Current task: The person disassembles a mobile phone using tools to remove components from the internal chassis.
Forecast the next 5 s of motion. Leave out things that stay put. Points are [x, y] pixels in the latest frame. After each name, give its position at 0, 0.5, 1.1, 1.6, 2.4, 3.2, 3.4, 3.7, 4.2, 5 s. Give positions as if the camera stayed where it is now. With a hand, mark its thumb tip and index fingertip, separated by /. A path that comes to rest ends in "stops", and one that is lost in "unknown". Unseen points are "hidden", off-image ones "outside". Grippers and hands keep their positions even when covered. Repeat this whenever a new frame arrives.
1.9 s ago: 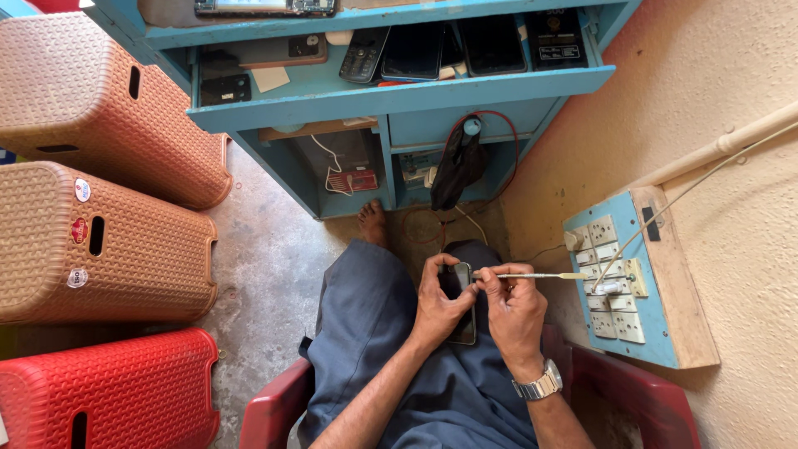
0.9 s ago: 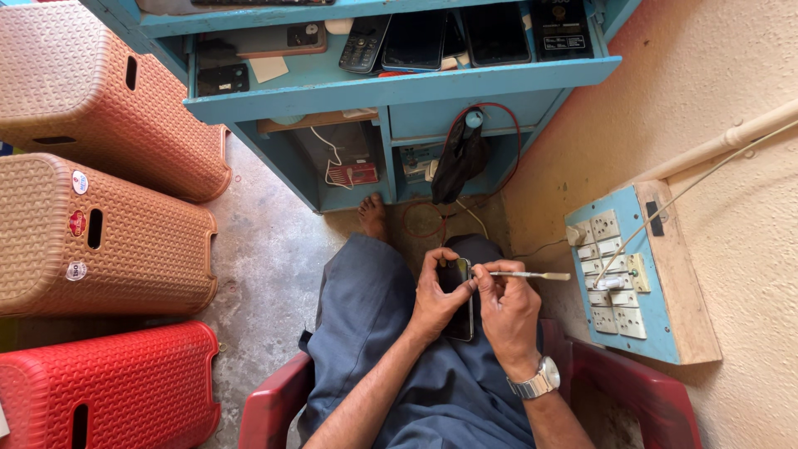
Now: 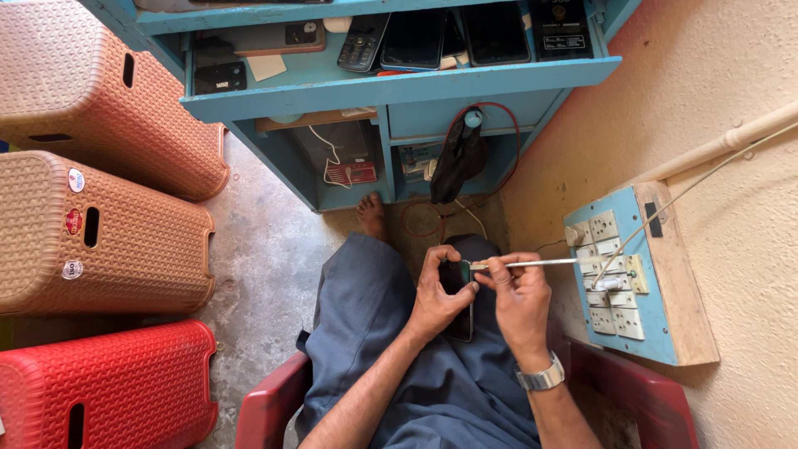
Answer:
black smartphone: [459, 302] [461, 294] [459, 290] [461, 288] [462, 285] [478, 295] stops
metal pry tool: [530, 263] [535, 257] [529, 274] [520, 278] [520, 274] [556, 285] [532, 293] [544, 283] [530, 292] [528, 305]
left hand: [474, 286]/[456, 257] [472, 272]/[455, 249] [457, 249]/[447, 243] [461, 248]/[450, 244] [461, 243]/[450, 241] [477, 251]/[466, 250] [475, 252]/[463, 252] stops
right hand: [494, 261]/[499, 260] [504, 254]/[508, 252] [481, 263]/[487, 262] [474, 270]/[484, 266] [478, 266]/[486, 263] [502, 272]/[510, 273] [494, 278]/[502, 276] [499, 271]/[503, 271] [490, 278]/[499, 276] [491, 286]/[500, 286]

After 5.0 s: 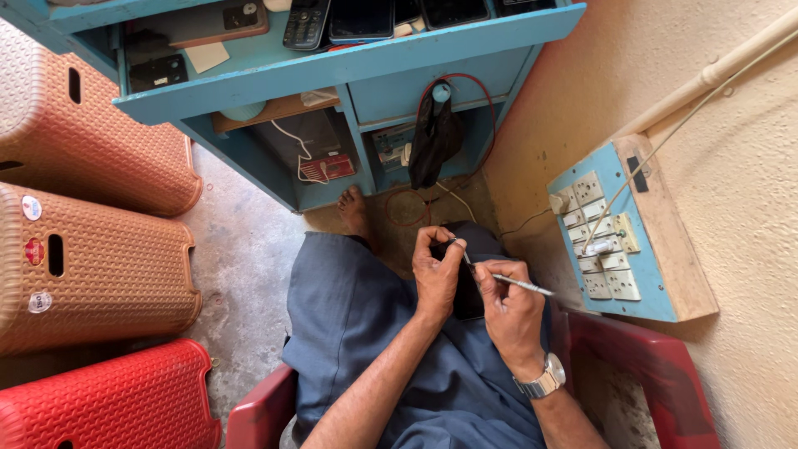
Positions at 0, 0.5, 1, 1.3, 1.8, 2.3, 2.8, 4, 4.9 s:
black smartphone: [465, 282] [465, 285] [467, 285] [466, 285] [466, 286] [466, 285] [465, 285] [497, 286] [472, 293]
metal pry tool: [520, 284] [528, 291] [522, 288] [528, 283] [532, 292] [537, 301] [549, 302] [595, 290] [540, 309]
left hand: [459, 242]/[449, 240] [460, 244]/[449, 242] [460, 245]/[449, 243] [460, 245]/[448, 243] [461, 247]/[450, 246] [460, 245]/[448, 246] [462, 245]/[449, 244] [508, 300]/[496, 225] [491, 314]/[471, 275]
right hand: [481, 270]/[490, 268] [483, 275]/[492, 274] [484, 278]/[493, 278] [488, 274]/[496, 277] [491, 281]/[497, 282] [489, 291]/[497, 291] [499, 292]/[505, 295] [548, 274]/[548, 268] [517, 296]/[509, 286]

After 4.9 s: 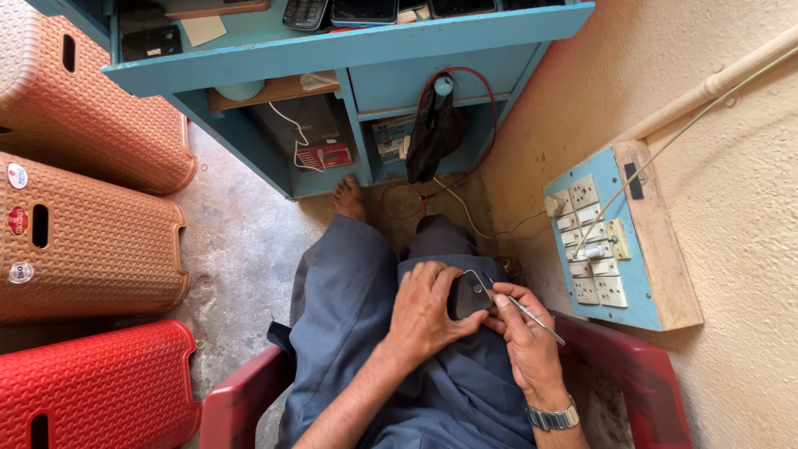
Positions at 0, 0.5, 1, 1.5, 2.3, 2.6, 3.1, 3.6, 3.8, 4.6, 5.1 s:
black smartphone: [459, 292] [450, 293] [481, 315] [454, 283] stops
metal pry tool: [526, 312] [558, 318] [585, 312] [538, 304] [560, 300] [563, 306] [562, 316] stops
left hand: [477, 314]/[459, 273] [471, 316]/[454, 272] [495, 338]/[486, 289] [468, 308]/[465, 259] [469, 305]/[466, 257] [469, 306]/[466, 258] [470, 306]/[466, 258] [471, 306]/[466, 258] [476, 307]/[469, 257] stops
right hand: [504, 297]/[497, 287] [541, 309]/[528, 295] [563, 322]/[568, 301] [541, 304]/[528, 268] [531, 293]/[539, 290] [527, 296]/[540, 294] [520, 302]/[537, 297] [521, 303]/[534, 300] [531, 299]/[536, 296] [529, 297]/[543, 295] [517, 295]/[535, 291]

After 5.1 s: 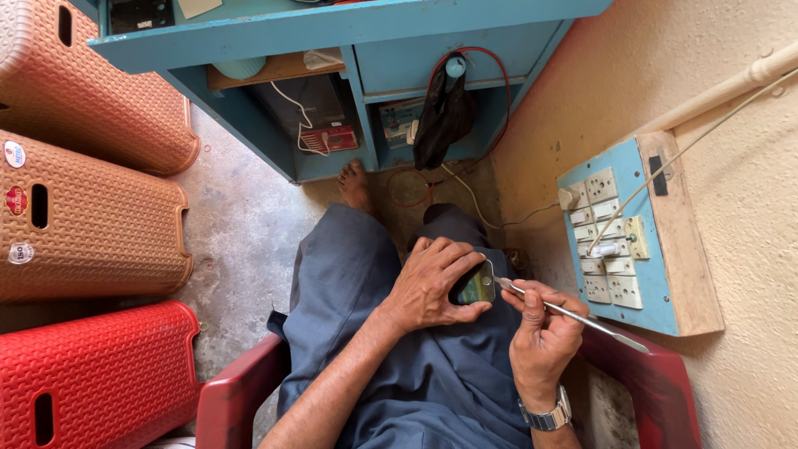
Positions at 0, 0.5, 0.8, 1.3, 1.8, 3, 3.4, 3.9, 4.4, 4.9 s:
black smartphone: [464, 283] [465, 283] [464, 284] [467, 286] [465, 286] [441, 277] [436, 278] stops
metal pry tool: [571, 314] [565, 311] [562, 296] [562, 293] [558, 273] [541, 293] [543, 311] [538, 316] [539, 311] [533, 319]
left hand: [487, 309]/[480, 256] [486, 311]/[480, 257] [486, 310]/[480, 256] [488, 312]/[482, 258] [486, 311]/[480, 259] [463, 309]/[413, 232] [456, 314]/[411, 229] stops
right hand: [528, 294]/[546, 290] [526, 289]/[544, 287] [536, 284]/[549, 283] [536, 279]/[547, 277] [536, 267]/[541, 263] [509, 285]/[519, 279] [502, 296]/[516, 291] [491, 300]/[506, 296] [491, 300]/[504, 294] [486, 304]/[499, 300]

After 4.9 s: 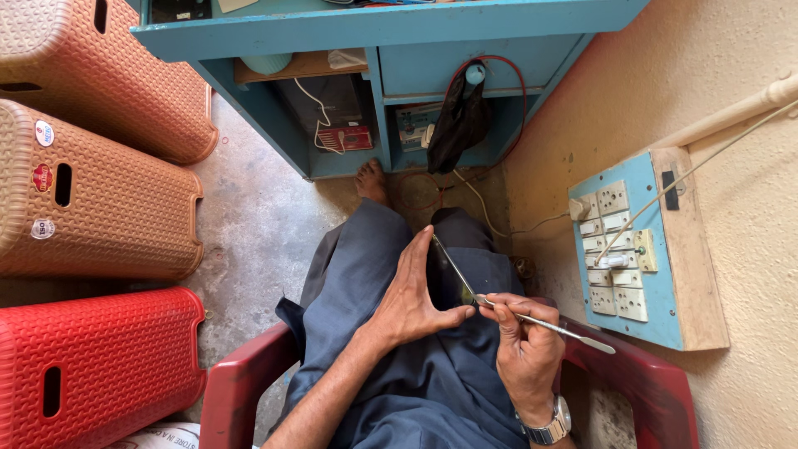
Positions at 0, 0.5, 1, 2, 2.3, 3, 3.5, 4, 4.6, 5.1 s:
black smartphone: [448, 276] [447, 277] [450, 280] [466, 286] stops
metal pry tool: [545, 324] [540, 333] [520, 342] [541, 306] [549, 311] [560, 328] [562, 334] [549, 317] [555, 331] [520, 360]
left hand: [466, 315]/[425, 226] [464, 315]/[428, 227] [467, 317]/[431, 230] [479, 319]/[447, 230] [479, 319]/[448, 229] [477, 322]/[448, 231] [477, 322]/[449, 230] [478, 323]/[447, 230] [473, 324]/[443, 230] [476, 322]/[449, 233]
right hand: [498, 306]/[512, 303] [494, 311]/[509, 307] [482, 314]/[497, 311] [512, 297]/[521, 293] [506, 295]/[517, 293] [517, 306]/[529, 303] [519, 316]/[532, 312] [526, 311]/[531, 307] [510, 314]/[524, 310] [483, 325]/[496, 323]

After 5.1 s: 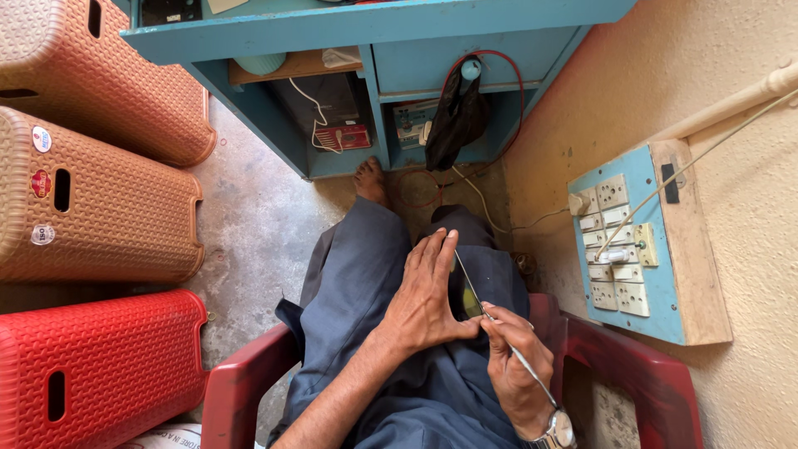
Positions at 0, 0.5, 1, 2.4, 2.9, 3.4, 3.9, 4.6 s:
black smartphone: [463, 286] [459, 282] [461, 284] [461, 288] [464, 293] [438, 284] [435, 286] [431, 282]
metal pry tool: [521, 359] [533, 361] [524, 352] [530, 333] [533, 301] [472, 272] [455, 251] [530, 281]
left hand: [477, 321]/[448, 232] [480, 320]/[443, 228] [479, 322]/[447, 232] [476, 326]/[452, 231] [485, 328]/[446, 235] [464, 317]/[404, 233] [421, 319]/[432, 251] [412, 301]/[432, 253]
right hand: [483, 324]/[497, 322] [494, 323]/[510, 322] [486, 318]/[500, 318] [493, 310]/[503, 308] [525, 300]/[520, 288] [466, 295]/[458, 283] [456, 268]/[447, 263] [535, 272]/[510, 280]

